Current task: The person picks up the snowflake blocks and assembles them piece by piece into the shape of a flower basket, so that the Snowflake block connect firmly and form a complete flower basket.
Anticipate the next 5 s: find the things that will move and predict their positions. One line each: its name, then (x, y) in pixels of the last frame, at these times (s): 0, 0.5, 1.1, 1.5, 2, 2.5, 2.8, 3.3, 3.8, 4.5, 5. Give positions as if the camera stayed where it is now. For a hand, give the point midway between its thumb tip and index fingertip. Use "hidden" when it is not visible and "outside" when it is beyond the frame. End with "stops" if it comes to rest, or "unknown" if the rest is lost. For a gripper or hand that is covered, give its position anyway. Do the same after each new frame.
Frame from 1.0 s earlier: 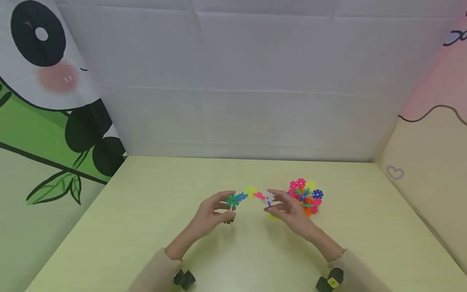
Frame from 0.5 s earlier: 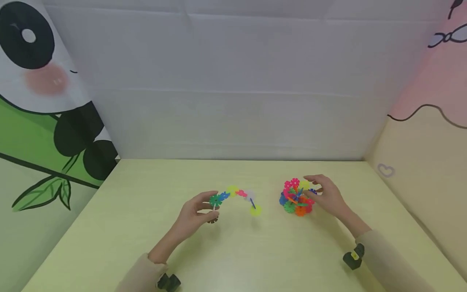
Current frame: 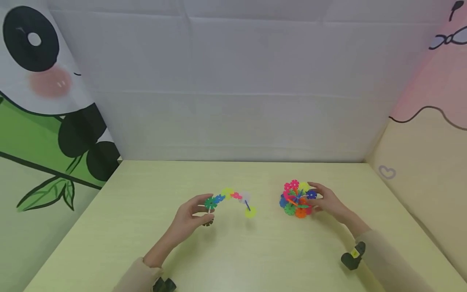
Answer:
multicolored snowflake-block arch handle: (228, 193) (222, 187) (223, 175) (229, 176) (245, 178) (250, 180) (253, 183) (258, 186) (259, 190) (258, 188) (258, 185)
multicolored snowflake-block basket body: (298, 200) (285, 202) (255, 219) (252, 218) (252, 219) (252, 219) (252, 219) (252, 219) (252, 219) (254, 216) (255, 213)
left hand: (208, 205) (202, 199) (203, 189) (210, 190) (223, 190) (225, 197) (227, 199) (231, 198) stops
right hand: (299, 191) (288, 193) (258, 206) (258, 202) (261, 201) (265, 204) (268, 207) (271, 211) (270, 218) (269, 210) (269, 204)

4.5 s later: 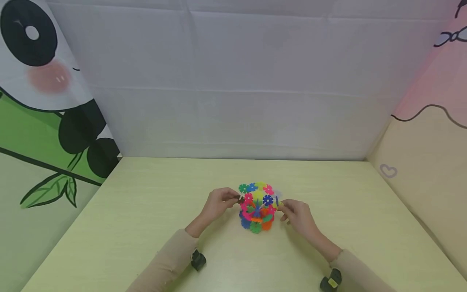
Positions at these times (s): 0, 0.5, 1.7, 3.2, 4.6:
multicolored snowflake-block arch handle: (260, 186) (260, 183) (261, 183) (241, 165) (242, 163)
multicolored snowflake-block basket body: (257, 213) (258, 210) (258, 210) (249, 200) (251, 199)
left hand: (232, 198) (233, 198) (233, 198) (247, 197) (246, 193)
right hand: (271, 207) (271, 201) (271, 203) (254, 189) (251, 185)

